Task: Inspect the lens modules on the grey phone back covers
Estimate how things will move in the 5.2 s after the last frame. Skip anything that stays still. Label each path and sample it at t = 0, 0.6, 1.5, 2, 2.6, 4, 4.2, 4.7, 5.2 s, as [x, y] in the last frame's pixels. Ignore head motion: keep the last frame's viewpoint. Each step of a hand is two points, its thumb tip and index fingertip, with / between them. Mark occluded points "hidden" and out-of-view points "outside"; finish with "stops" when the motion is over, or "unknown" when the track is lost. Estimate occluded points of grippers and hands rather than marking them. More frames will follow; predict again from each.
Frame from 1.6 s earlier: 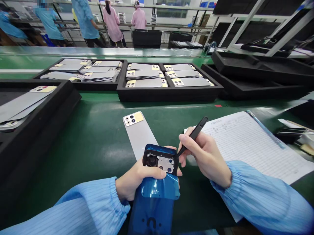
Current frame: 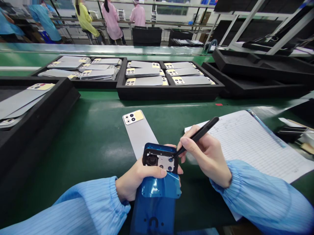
black tweezers: [196, 137] [199, 138] [214, 158] [220, 181] [213, 152] [207, 174] [208, 143] [202, 142] [203, 146]
left hand: [168, 173]/[177, 152] [168, 172]/[177, 153] [168, 173]/[177, 151] [166, 171]/[175, 151] [167, 174]/[176, 151] [169, 174]/[178, 156] [169, 176]/[179, 165] [170, 175]/[181, 168] [171, 178]/[180, 157]
right hand: [182, 139]/[184, 147] [181, 141]/[183, 148] [181, 159]/[184, 159] [183, 169]/[183, 172] [184, 157]/[187, 156] [175, 168]/[178, 170] [186, 149]/[188, 150] [184, 148]/[185, 152] [179, 151]/[182, 154]

